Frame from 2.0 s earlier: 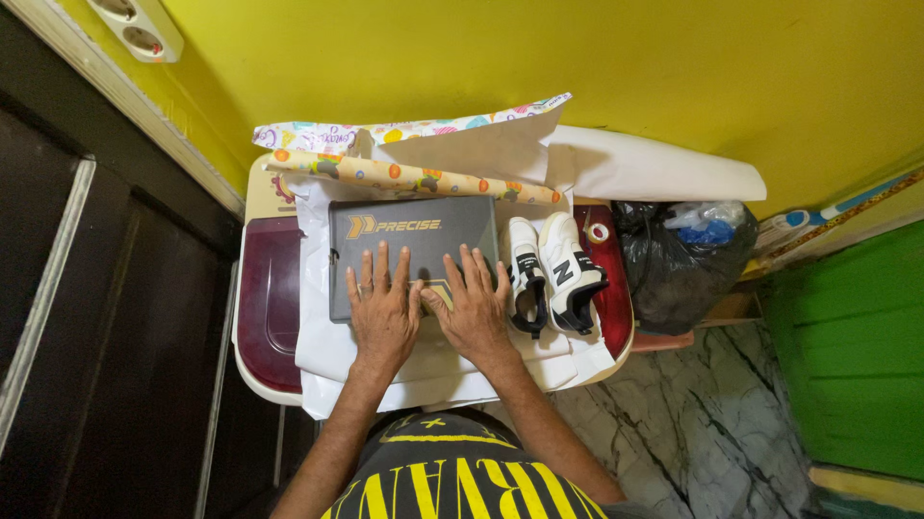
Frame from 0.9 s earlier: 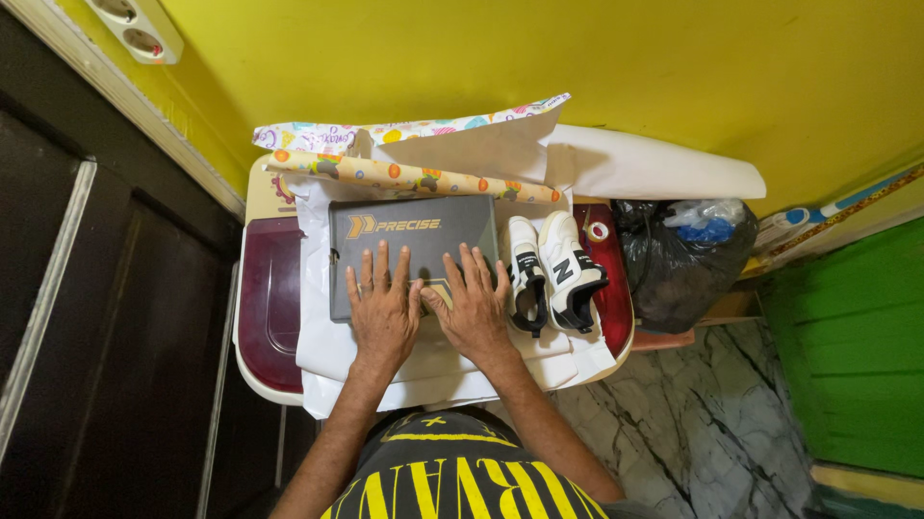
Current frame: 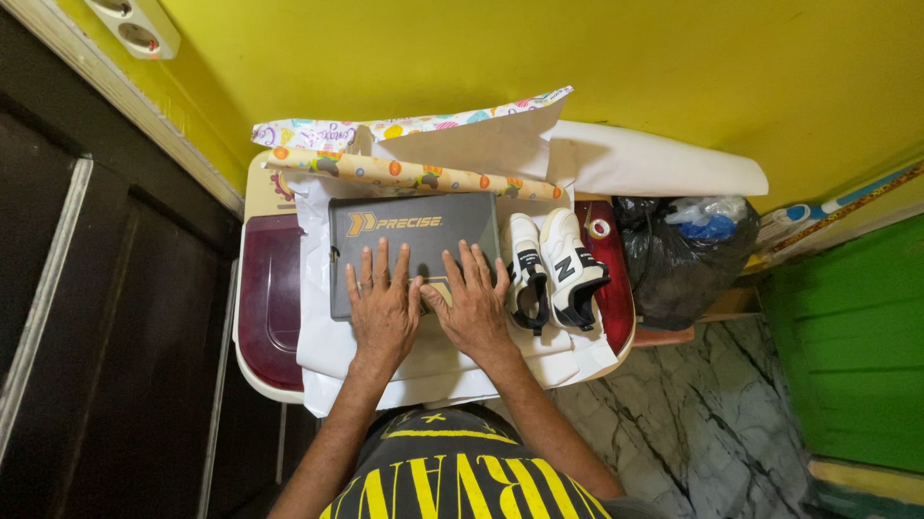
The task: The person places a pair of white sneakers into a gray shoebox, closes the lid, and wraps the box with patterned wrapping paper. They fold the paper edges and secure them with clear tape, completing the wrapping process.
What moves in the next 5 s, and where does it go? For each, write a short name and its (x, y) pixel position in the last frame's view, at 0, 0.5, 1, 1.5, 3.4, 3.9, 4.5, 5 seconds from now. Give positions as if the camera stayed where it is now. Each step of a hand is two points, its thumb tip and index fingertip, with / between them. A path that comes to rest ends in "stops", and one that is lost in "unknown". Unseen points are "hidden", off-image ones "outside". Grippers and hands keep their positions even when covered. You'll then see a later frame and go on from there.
gray shoebox with hinged lid: (413, 254) (413, 254) (415, 267) (413, 268) (415, 274) (408, 287) stops
white sneaker with black N: (527, 271) (527, 271) (527, 271) (527, 271) (527, 271) (527, 271) (537, 272) (466, 264)
left hand: (418, 283)/(404, 250) (418, 287)/(404, 255) (442, 341)/(408, 283) (404, 340)/(414, 288) (386, 301)/(365, 274) (408, 339)/(379, 314) (394, 347)/(393, 329) (403, 341)/(383, 318)
right hand: (424, 291)/(448, 254) (425, 295)/(448, 258) (466, 308)/(487, 274) (459, 348)/(483, 284) unknown

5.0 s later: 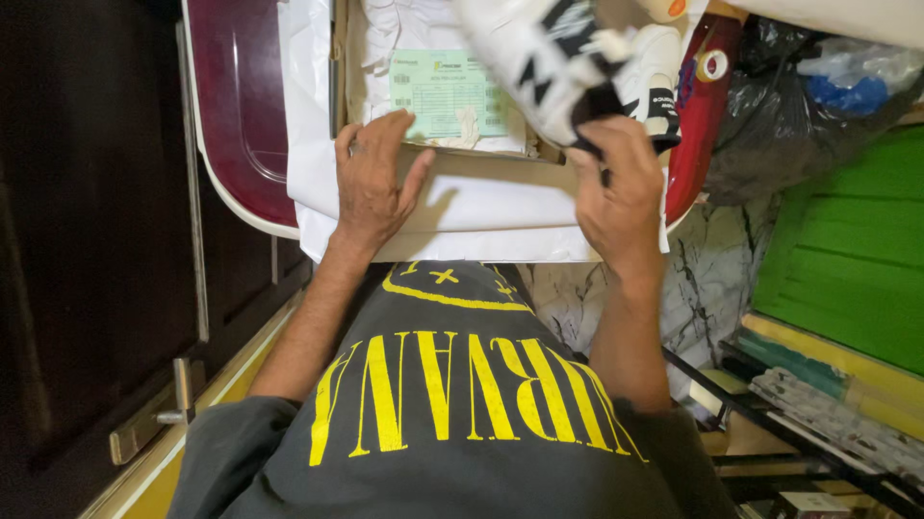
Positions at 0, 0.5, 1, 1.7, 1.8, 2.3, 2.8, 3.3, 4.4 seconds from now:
white sneaker with black N: (546, 65) (462, 32) (457, 84) (455, 105) (456, 105) (464, 116) stops
white sneaker with black N: (654, 87) (654, 87) (654, 87) (654, 87) (654, 87) (646, 104) (642, 114) (640, 114) (491, 45)
left hand: (428, 157)/(407, 120) (381, 73)/outside (411, 129)/(400, 47) (421, 135)/(403, 103) (425, 147)/(406, 101) (418, 164)/(416, 109) (436, 173)/(433, 109) (438, 168)/(432, 104) (437, 162)/(431, 105)
right hand: (577, 150)/(588, 132) (524, 95)/(521, 76) (533, 102)/(527, 84) (507, 97)/(503, 85) (508, 101)/(505, 87) (607, 162)/(639, 151) (629, 164)/(660, 160) (633, 160)/(657, 162) (562, 80)/(569, 41)

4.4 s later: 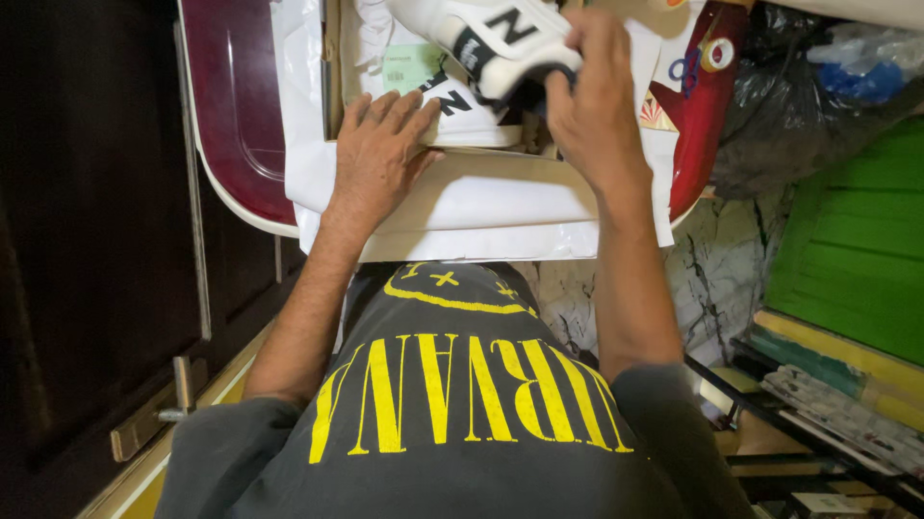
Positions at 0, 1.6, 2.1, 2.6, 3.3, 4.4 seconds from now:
gray shoebox with hinged lid: (440, 79) hidden hidden hidden (441, 89) (453, 115)
white sneaker with black N: (494, 37) (459, 18) (459, 18) (459, 18) hidden hidden
left hand: (440, 158)/(434, 100) (462, 182)/(430, 98) (456, 141)/(431, 94) (451, 120)/(438, 86) (301, 94)/(293, 63) (345, 130)/(330, 87)

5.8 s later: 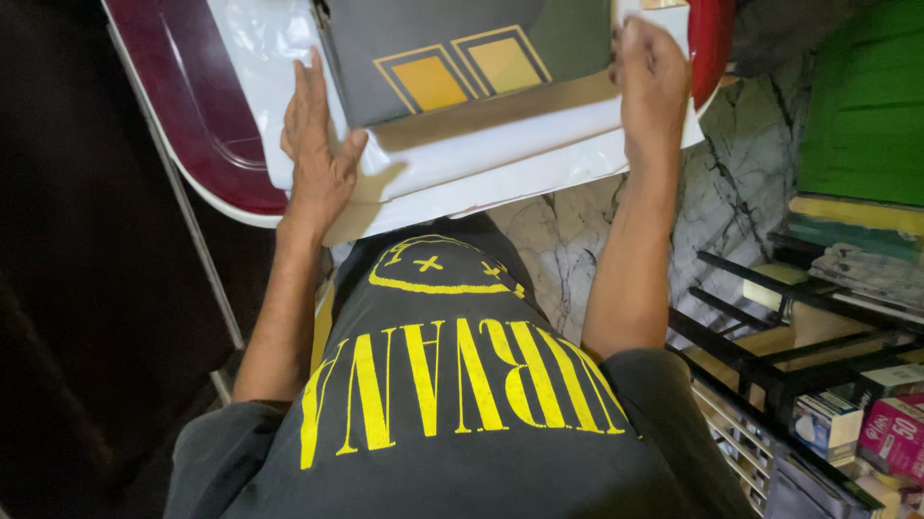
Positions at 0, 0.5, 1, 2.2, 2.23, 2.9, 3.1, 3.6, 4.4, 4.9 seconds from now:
gray shoebox with hinged lid: (465, 50) (465, 50) (465, 50) (465, 50) (465, 50) (465, 50) (465, 50) (465, 50) (383, 57) (402, 47)
cream patterned wrapping paper: (476, 141) (457, 138) (448, 134) (419, 124) (419, 124) (421, 136) (428, 134) (433, 135) (417, 146) (421, 147)
left hand: (369, 134)/(313, 62) (386, 206)/(312, 144) (335, 197)/(323, 160) (234, 165)/(246, 154) (230, 164)/(243, 154) (333, 189)/(329, 159) (380, 205)/(351, 151) (379, 164)/(378, 138) (387, 171)/(390, 130) (386, 173)/(388, 129)
right hand: (625, 39)/(620, 35) (581, 110)/(613, 82) (583, 98)/(606, 54) (601, 91)/(601, 85) (602, 92)/(602, 86) (534, 106)/(530, 104) (527, 110)/(529, 104) (497, 127)/(514, 66) (423, 60)/(353, 22) (431, 61)/(368, 31)

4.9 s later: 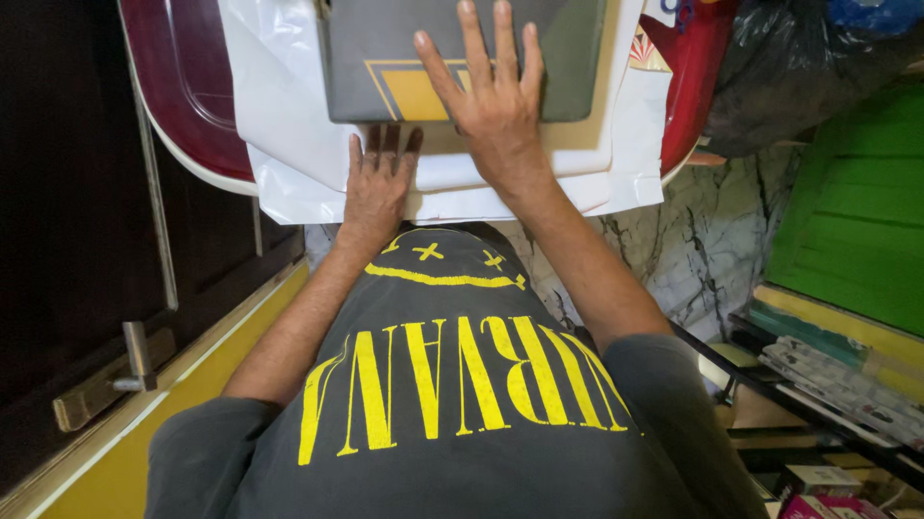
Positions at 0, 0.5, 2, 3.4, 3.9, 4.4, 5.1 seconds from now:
cream patterned wrapping paper: (440, 156) (435, 157) (472, 130) (470, 95) (460, 150) stops
left hand: (400, 174)/(413, 133) (401, 176)/(413, 139) (386, 144)/(391, 129) (323, 87)/(314, 83) (334, 104)/(326, 80) (317, 53)/(321, 35) (320, 54)/(312, 37)
right hand: (472, 79)/(424, 36) (457, 144)/(441, 70) (569, 130)/(566, 112) (610, 60)/(622, 71) (577, 127)/(616, 73) (570, 59)/(569, 48) (566, 68)/(566, 58)

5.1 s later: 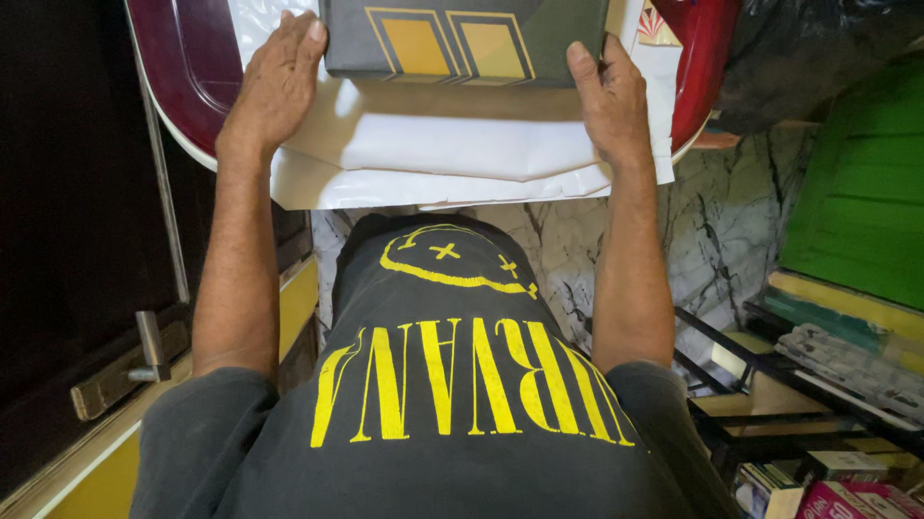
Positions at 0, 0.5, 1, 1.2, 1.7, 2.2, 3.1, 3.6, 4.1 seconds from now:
cream patterned wrapping paper: (462, 137) (462, 137) (462, 137) (465, 139) (471, 123) (474, 104) (472, 108) (475, 94) (475, 100)
left hand: (315, 34)/(307, 15) (323, 36)/(321, 22) (377, 156)/(345, 99) (374, 182)/(373, 134) (345, 132)/(346, 120) (327, 93)/(326, 91) (336, 95)/(336, 98) (334, 86)/(328, 82) (308, 88)/(311, 85)
right hand: (574, 47)/(574, 36) (578, 46)/(577, 40) (551, 178)/(582, 126) (543, 186)/(548, 153) (604, 132)/(594, 117) (627, 97)/(623, 81) (607, 95)/(608, 93) (615, 73)/(619, 71) (634, 64)/(634, 65)

